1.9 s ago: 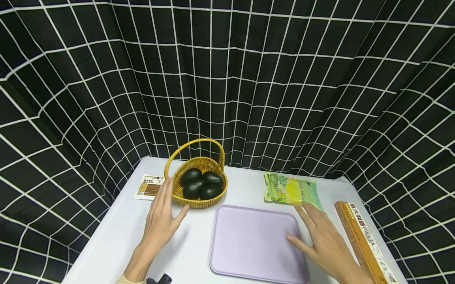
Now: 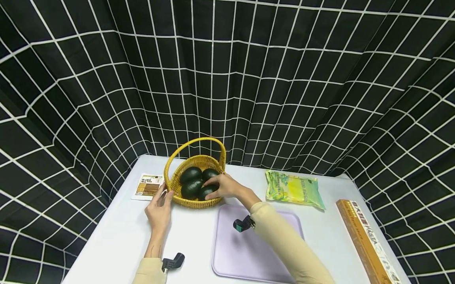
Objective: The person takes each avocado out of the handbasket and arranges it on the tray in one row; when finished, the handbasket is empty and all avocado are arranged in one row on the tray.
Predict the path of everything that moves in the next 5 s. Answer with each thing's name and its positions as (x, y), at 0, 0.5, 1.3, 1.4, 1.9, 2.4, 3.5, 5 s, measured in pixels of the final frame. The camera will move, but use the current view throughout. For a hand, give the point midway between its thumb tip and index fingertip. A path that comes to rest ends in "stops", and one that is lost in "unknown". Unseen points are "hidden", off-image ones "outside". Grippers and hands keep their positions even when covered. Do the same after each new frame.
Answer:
dark green avocado: (207, 192) (208, 190) (235, 215) (238, 221) (237, 232) (233, 233) (229, 233) (227, 232)
right hand: (209, 192) (207, 191) (237, 209) (239, 214) (241, 223) (239, 225) (234, 223) (235, 195)

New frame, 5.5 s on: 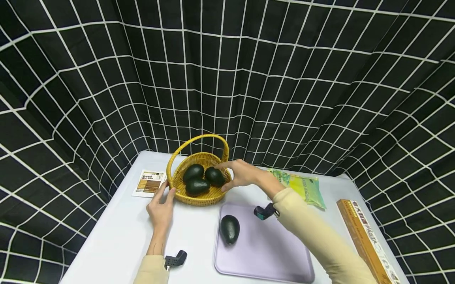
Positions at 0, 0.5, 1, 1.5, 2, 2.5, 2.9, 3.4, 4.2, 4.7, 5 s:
dark green avocado: (215, 177) (213, 176) (214, 180) (214, 180) (212, 181) (210, 183) (213, 181) (241, 188) (257, 229) (255, 232) (254, 233)
right hand: (222, 178) (216, 177) (215, 181) (216, 180) (214, 184) (213, 186) (216, 183) (244, 189) (260, 232) stops

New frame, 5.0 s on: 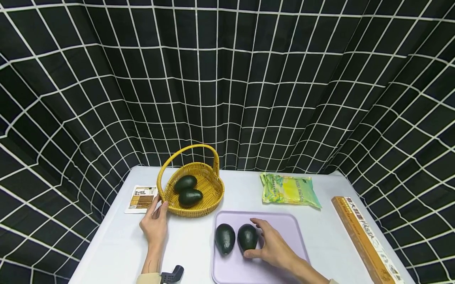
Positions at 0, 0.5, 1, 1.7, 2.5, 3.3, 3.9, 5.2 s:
right hand: (251, 237) (247, 238) (250, 237) (247, 238) (249, 240) (247, 240) (226, 199) (190, 195)

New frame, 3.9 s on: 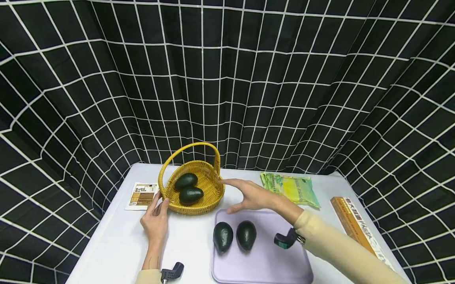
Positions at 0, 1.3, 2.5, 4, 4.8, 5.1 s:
dark green avocado: (191, 196) (189, 197) (197, 193) (252, 202) (271, 228) (271, 235)
right hand: (227, 197) (191, 193) (197, 194) (254, 204) (272, 229) (272, 235)

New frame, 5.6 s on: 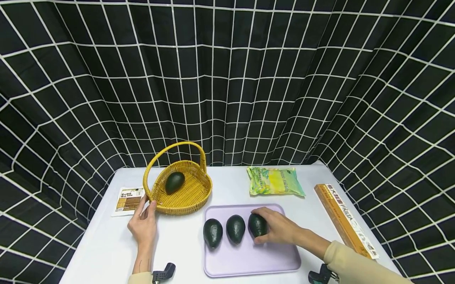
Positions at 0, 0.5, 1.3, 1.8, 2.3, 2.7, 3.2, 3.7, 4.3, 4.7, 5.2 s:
right hand: (258, 227) (258, 228) (258, 227) (258, 227) (257, 228) (245, 210) (208, 186) (179, 179) (174, 182) stops

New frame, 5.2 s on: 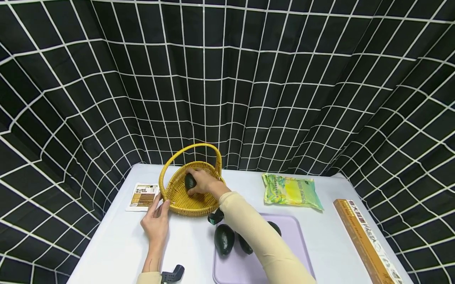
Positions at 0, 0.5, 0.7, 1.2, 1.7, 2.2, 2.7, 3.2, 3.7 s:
dark green avocado: (191, 182) (195, 182) (201, 183) (238, 190) (289, 214) (294, 232) (294, 236) (296, 237) (299, 239)
right hand: (191, 182) (196, 182) (202, 183) (242, 191) (292, 214) (297, 232) (296, 236) stops

